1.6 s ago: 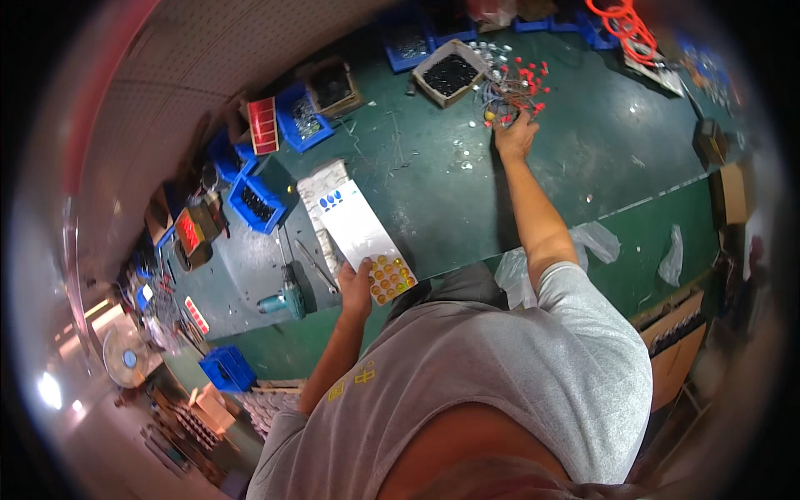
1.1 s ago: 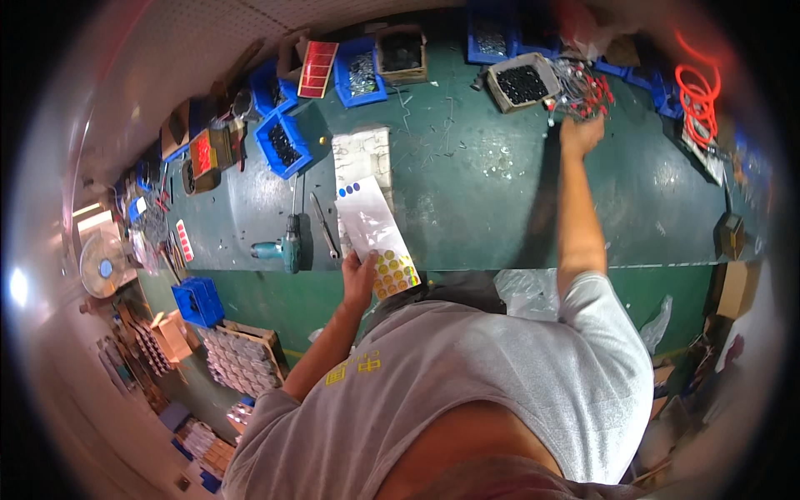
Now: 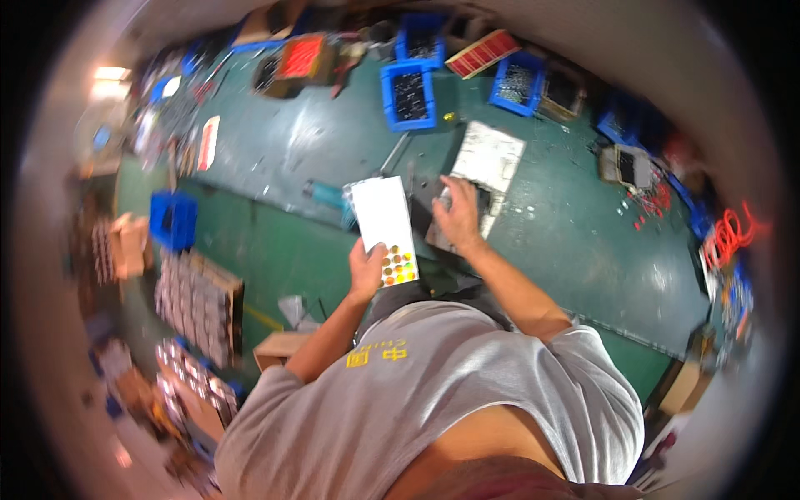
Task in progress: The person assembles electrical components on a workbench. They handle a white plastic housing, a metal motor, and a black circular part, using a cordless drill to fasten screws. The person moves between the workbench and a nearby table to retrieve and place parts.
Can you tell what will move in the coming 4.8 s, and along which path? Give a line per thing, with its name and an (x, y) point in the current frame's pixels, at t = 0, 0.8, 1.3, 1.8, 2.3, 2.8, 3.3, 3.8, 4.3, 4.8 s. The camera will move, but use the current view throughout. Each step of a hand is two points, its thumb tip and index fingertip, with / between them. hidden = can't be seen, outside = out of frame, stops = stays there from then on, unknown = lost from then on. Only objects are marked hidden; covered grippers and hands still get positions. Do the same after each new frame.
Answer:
white sheets of round stickers: (385, 229) (392, 193) (452, 157) (524, 82) (516, 80) (516, 80) hidden hidden hidden hidden
white rectangular fixture block: (478, 185) (505, 170) (525, 130) stops
left hand: (382, 244)/(381, 235) (386, 210)/(389, 203) (446, 173)/(446, 162) (490, 107)/(480, 96) (338, 324)/(340, 322) (310, 327)/(312, 327) (281, 330)/(284, 329) (276, 325)/(277, 327) (203, 316)/(204, 328) (212, 291)/(208, 306)
right hand: (441, 201)/(449, 179) (491, 214)/(500, 203) (532, 168)/(529, 150) (502, 198)/(505, 183) (438, 215)/(434, 209) (278, 235)/(277, 235) (227, 215)/(227, 215) (214, 220)/(217, 217) (201, 229)/(206, 228) (207, 214)/(210, 215)

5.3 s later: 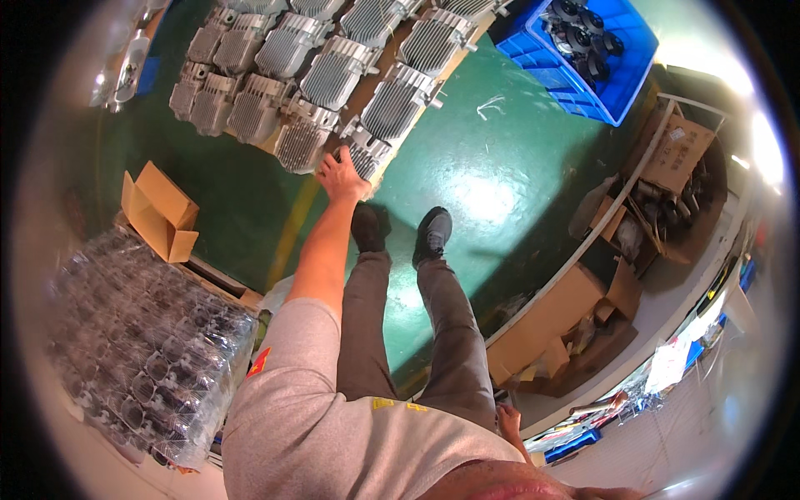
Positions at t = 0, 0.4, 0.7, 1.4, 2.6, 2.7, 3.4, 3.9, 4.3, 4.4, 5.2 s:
finned aluminium housing: (360, 150) (350, 225) (335, 292) (448, 333) (495, 377) (503, 381) (569, 395) (566, 375) (593, 389) (597, 392) (623, 377)
left hand: (365, 185)/(341, 148) (339, 264)/(312, 216) (327, 340)/(279, 304) (426, 419)/(409, 324) (436, 487)/(506, 391) (454, 491)/(527, 395) (577, 469)/(601, 397) (573, 386)/(586, 338) (626, 439)/(611, 397) (629, 439)/(611, 398) (633, 400)/(624, 400)
right hand: (498, 406)/(495, 405) (503, 389)/(498, 392) (508, 369)/(504, 363) (514, 360)/(511, 350) (543, 375)/(537, 360) (539, 379)/(533, 365) (571, 478)/(578, 417) (574, 435)/(570, 407) (576, 450)/(596, 419) (574, 450)/(599, 427) (601, 448)/(636, 444)

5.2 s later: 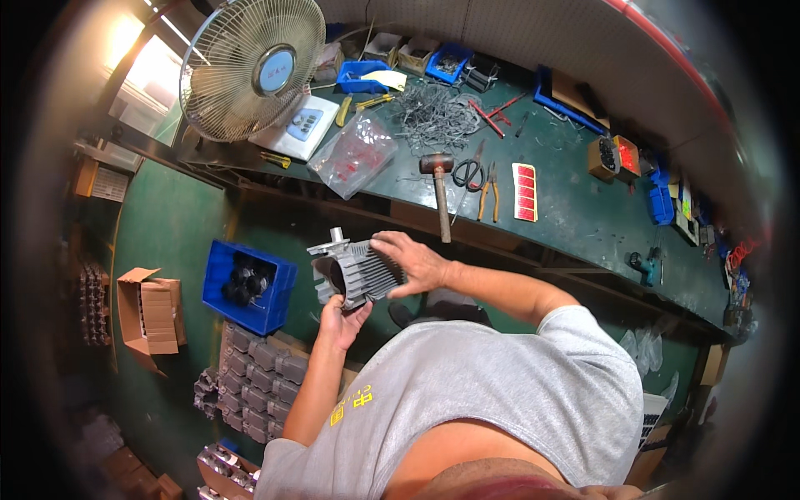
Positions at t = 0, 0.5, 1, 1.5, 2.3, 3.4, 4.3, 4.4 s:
finned aluminium housing: (358, 271) (358, 236) (376, 196) (368, 184) (369, 127) stops
clear plastic bag with red print: (354, 155) (354, 155) (354, 151) (389, 105) (463, 170) (412, 253) (413, 192) (413, 192)
wooden-handled mallet: (440, 192) (440, 192) (431, 146) (421, 144) (414, 163) stops
left hand: (342, 293)/(355, 286) (346, 254)/(346, 244) (363, 204)/(360, 195) (352, 190)/(346, 171) (360, 117)/(356, 109) (392, 403)/(390, 399) (386, 440)/(386, 437) (389, 440)/(388, 440)
right hand: (393, 287)/(376, 239) (420, 176)/(408, 164) (396, 146)/(396, 137) (424, 99)/(424, 97) (499, 193)/(498, 184) (428, 257)/(426, 253) (405, 323)/(404, 317) (389, 329)/(389, 323)

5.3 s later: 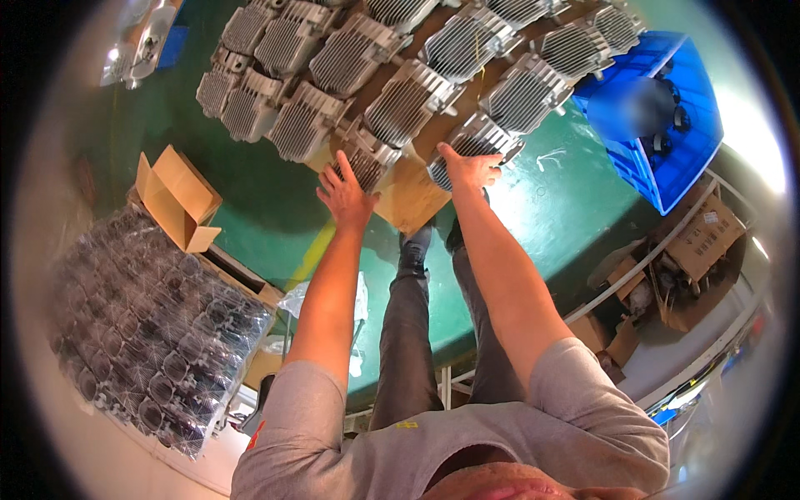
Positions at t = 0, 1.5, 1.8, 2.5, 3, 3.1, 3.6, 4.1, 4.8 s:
finned aluminium housing: (361, 156) (400, 380) outside outside outside outside (483, 485) (490, 481) (500, 483)
finned aluminium housing: (472, 150) (553, 495) (522, 470) (466, 454) (442, 453) (442, 453) (443, 455) (446, 452) (450, 451)
left hand: (375, 194)/(339, 151) (377, 414)/(362, 342) outside/(460, 478) outside outside outside/(494, 495) (440, 491)/(487, 490) (448, 487)/(499, 490) (460, 489)/(509, 490)
right hand: (441, 149)/(505, 160) (494, 479)/(555, 473) (483, 461)/(525, 456) (446, 448)/(467, 451) (421, 448)/(441, 451) (420, 448)/(441, 452) (424, 450)/(440, 453) (428, 448)/(444, 451) (432, 448)/(447, 450)

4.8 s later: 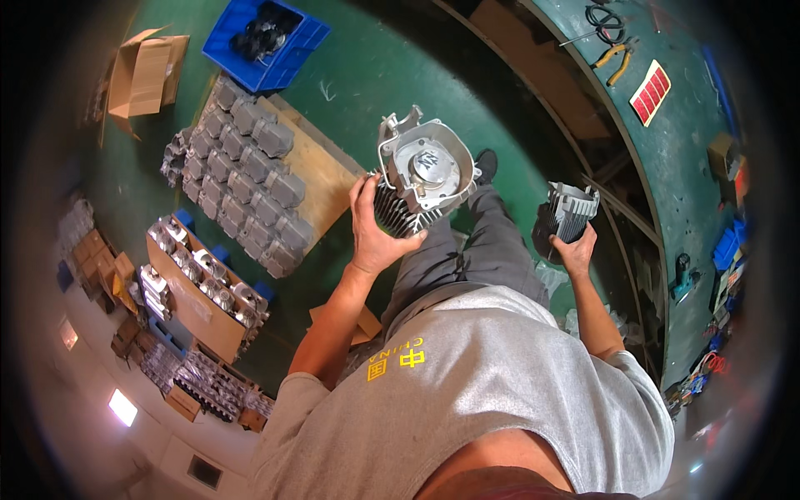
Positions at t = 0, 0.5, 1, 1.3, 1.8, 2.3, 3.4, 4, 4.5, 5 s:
finned aluminium housing: (422, 175) (401, 182) (397, 180) (384, 178) (410, 166) (590, 122) (645, 135) (640, 132) (653, 146) (650, 124)
finned aluminium housing: (566, 216) (563, 215) (554, 216) (565, 219) (666, 197) (694, 177) (694, 190) stops
sheet of red labels: (650, 92) (650, 92) (650, 92) (650, 92) (650, 92) (650, 92) (650, 92) (650, 92) (639, 82) (648, 56)
left hand: (420, 230)/(373, 176) (403, 239)/(352, 188) (395, 238)/(344, 188) (385, 229)/(347, 182) (414, 213)/(391, 153) (608, 184)/(610, 103) (650, 112)/(672, 101) (645, 97)/(645, 86) (616, 105)/(640, 103) (632, 68)/(649, 70)
right hand: (554, 237)/(587, 221) (547, 238)/(580, 220) (541, 238)/(574, 220) (548, 245)/(587, 229) (656, 203)/(683, 215) (689, 173)/(712, 185) (686, 169)/(682, 162) (684, 169)/(677, 163) (688, 182)/(682, 175) (683, 166)/(677, 161)

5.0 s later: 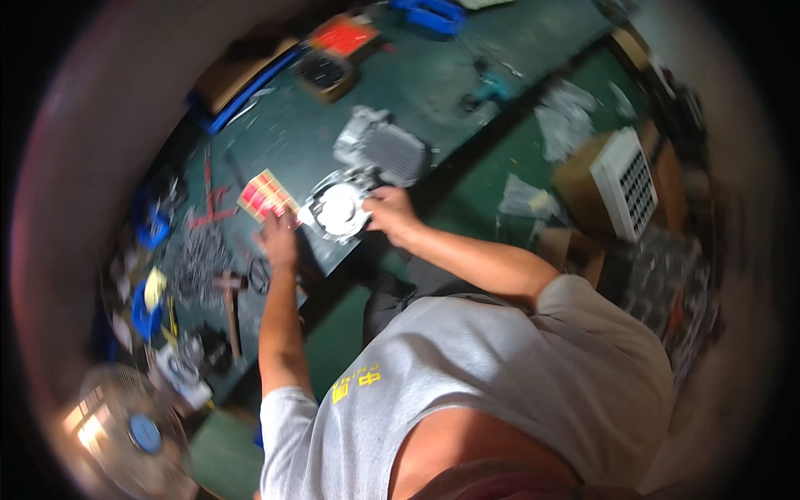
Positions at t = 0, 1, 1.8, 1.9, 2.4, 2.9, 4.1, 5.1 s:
finned aluminium housing: (338, 207) (305, 203) (334, 196) (340, 195) (342, 206) stops
black and silver motor: hidden hidden hidden hidden hidden (287, 418) (287, 418) (273, 487)
left hand: (290, 226)/(284, 206) (304, 202)/(288, 188) (317, 199)/(288, 175) (342, 204)/(325, 182) (383, 392)/(385, 392) (409, 416)/(411, 412) (299, 409)/(303, 413) (287, 483)/(275, 477)
right hand: (364, 200)/(362, 205) (439, 216)/(436, 214) (484, 312)/(484, 319) (489, 306)/(490, 314) (506, 188)/(508, 192) (393, 292)/(393, 285) (376, 368)/(382, 368) (282, 450)/(281, 433)

